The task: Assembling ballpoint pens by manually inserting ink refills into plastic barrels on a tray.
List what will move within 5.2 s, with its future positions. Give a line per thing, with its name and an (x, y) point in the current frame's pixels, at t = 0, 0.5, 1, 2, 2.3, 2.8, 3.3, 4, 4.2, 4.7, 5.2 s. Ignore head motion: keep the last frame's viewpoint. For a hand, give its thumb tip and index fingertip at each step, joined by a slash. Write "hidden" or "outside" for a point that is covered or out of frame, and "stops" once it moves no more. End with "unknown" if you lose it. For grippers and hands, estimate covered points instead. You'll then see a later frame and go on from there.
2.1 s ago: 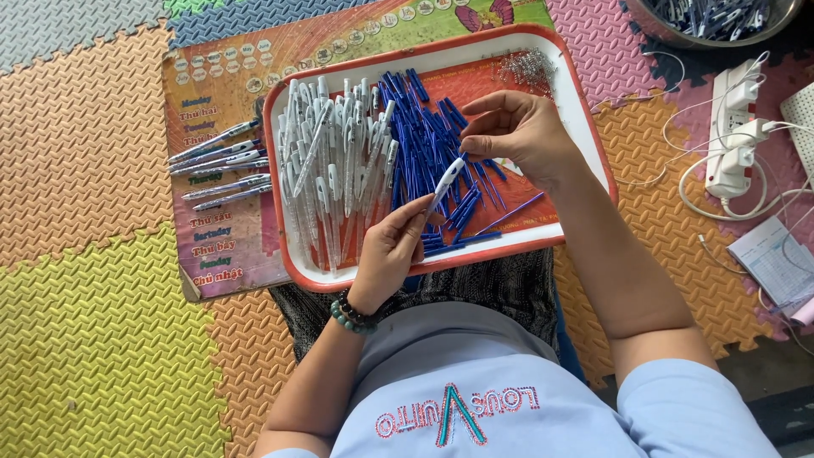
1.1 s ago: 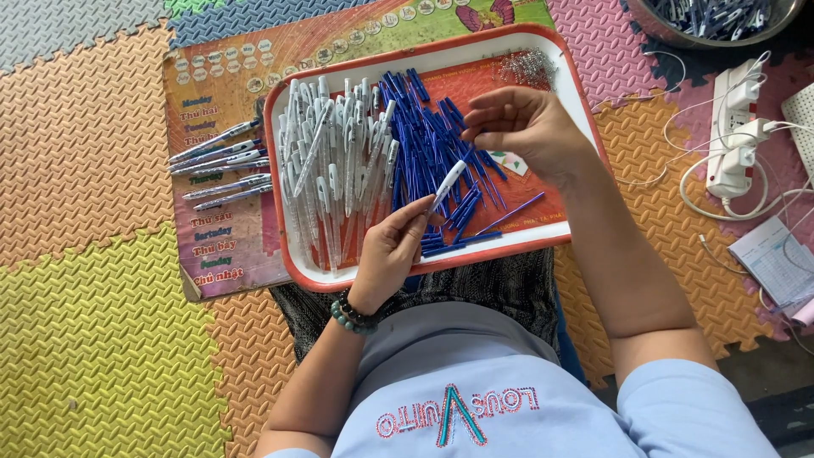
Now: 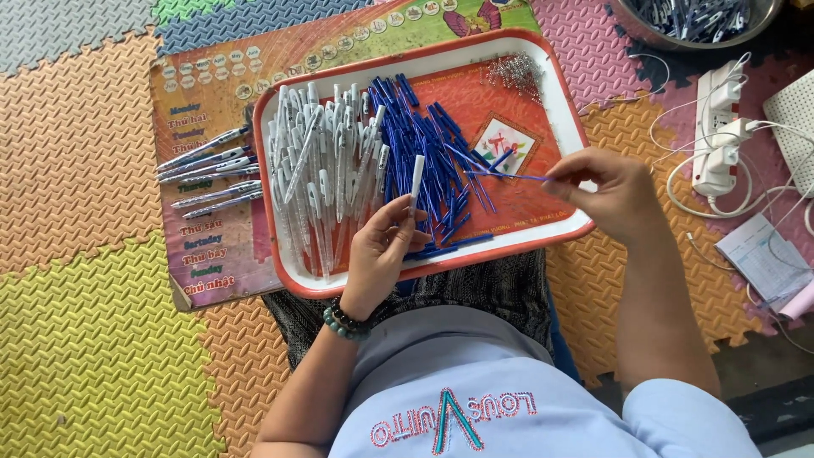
clear pen barrel with white clip: (415, 191) (420, 195) (421, 193) (400, 188) (403, 187) (390, 187) (399, 188) (401, 196) (405, 201) (364, 187) (363, 188)
clear pen barrel with white clip: hidden hidden hidden hidden (363, 103) (403, 60) outside outside hidden hidden hidden
left hand: (409, 222)/(412, 197) (413, 223)/(416, 199) (412, 223)/(417, 198) (398, 218)/(399, 194) (400, 216)/(401, 193) (383, 209)/(390, 196) (389, 203)/(398, 194) (390, 213)/(398, 199) (392, 224)/(400, 203) (366, 220)/(361, 196) (364, 221)/(360, 197)
right hand: (545, 188)/(550, 175) (557, 167)/(571, 154) (550, 160)/(564, 152) (499, 136)/(499, 125) (395, 102)/(359, 96) (438, 48)/(429, 37) outside outside outside (516, 129)/(511, 115) (485, 174)/(483, 167)

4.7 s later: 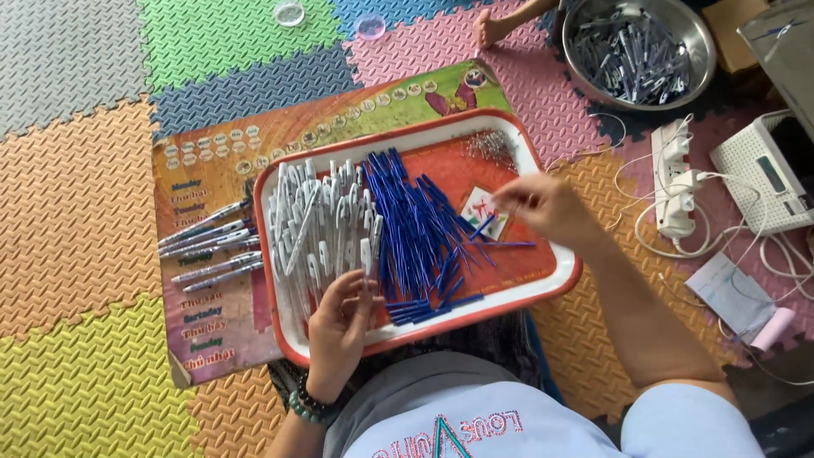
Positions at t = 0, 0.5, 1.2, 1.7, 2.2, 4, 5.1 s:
clear pen barrel with white clip: (366, 267) (366, 269) (371, 272) (360, 271) (360, 269) (352, 286) (352, 269)
clear pen barrel with white clip: hidden hidden hidden (377, 251) (368, 227) hidden hidden
left hand: (369, 298)/(364, 275) (369, 300)/(363, 277) (373, 294)/(365, 273) (370, 294)/(357, 277) (368, 292)/(356, 274) (365, 302)/(354, 289) (366, 294)/(355, 272)
right hand: (502, 207)/(496, 195) (476, 244)/(474, 239) (484, 239)/(482, 230) (429, 217)/(420, 216) (359, 217)/(364, 220) unknown

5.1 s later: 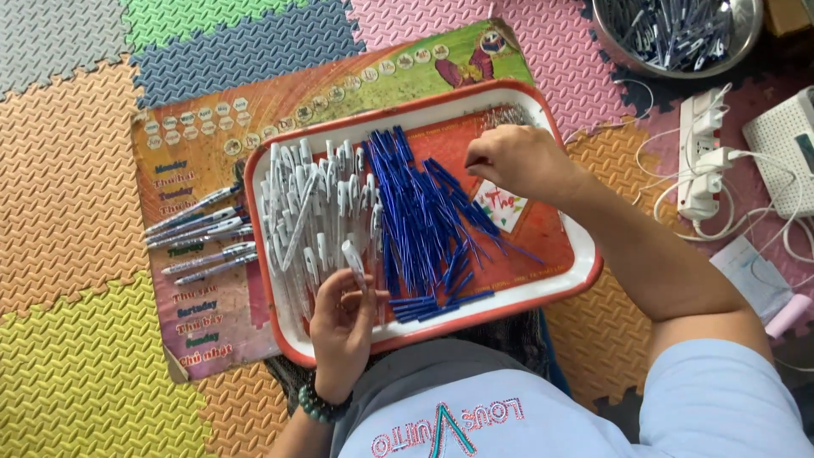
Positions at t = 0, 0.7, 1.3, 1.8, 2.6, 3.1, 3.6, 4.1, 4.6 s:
clear pen barrel with white clip: (357, 270) (386, 265) (388, 266) (377, 267) (390, 274) (390, 274) (386, 265) (403, 244) (419, 213)
blue ink refill: hidden (506, 227) (455, 193) (431, 191) (413, 205) (411, 205) (438, 211) (459, 224) (469, 207)
left hand: (372, 297)/(360, 274) (387, 292)/(379, 263) (390, 298)/(384, 266) (383, 295)/(380, 263) (392, 304)/(394, 268) (394, 308)/(381, 260) (392, 306)/(382, 261) (383, 273)/(352, 216) (392, 213)/(387, 191)
right hand: (469, 170)/(472, 167) (508, 239)/(505, 226) (438, 212)/(436, 201) (428, 214)/(440, 149) (408, 209)/(415, 170) (410, 202)/(419, 164) (432, 215)/(426, 189) (445, 229)/(445, 211) (457, 218)/(461, 195)

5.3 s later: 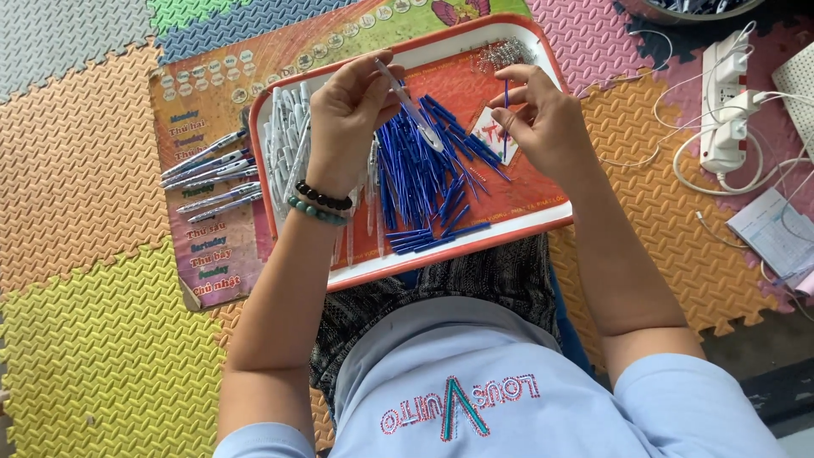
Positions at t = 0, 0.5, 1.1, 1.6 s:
clear pen barrel with white clip: (410, 106) (393, 116) (387, 148) (391, 147)
blue ink refill: (505, 117) (505, 96) (482, 83) (471, 88)
left hand: (388, 81)/(391, 58) (338, 116)/(332, 96) (340, 171)/(334, 158) (344, 173)/(339, 162)
right hand: (495, 113)/(497, 76) (498, 93)/(505, 84) (487, 75)/(500, 68) (472, 85)/(487, 75)

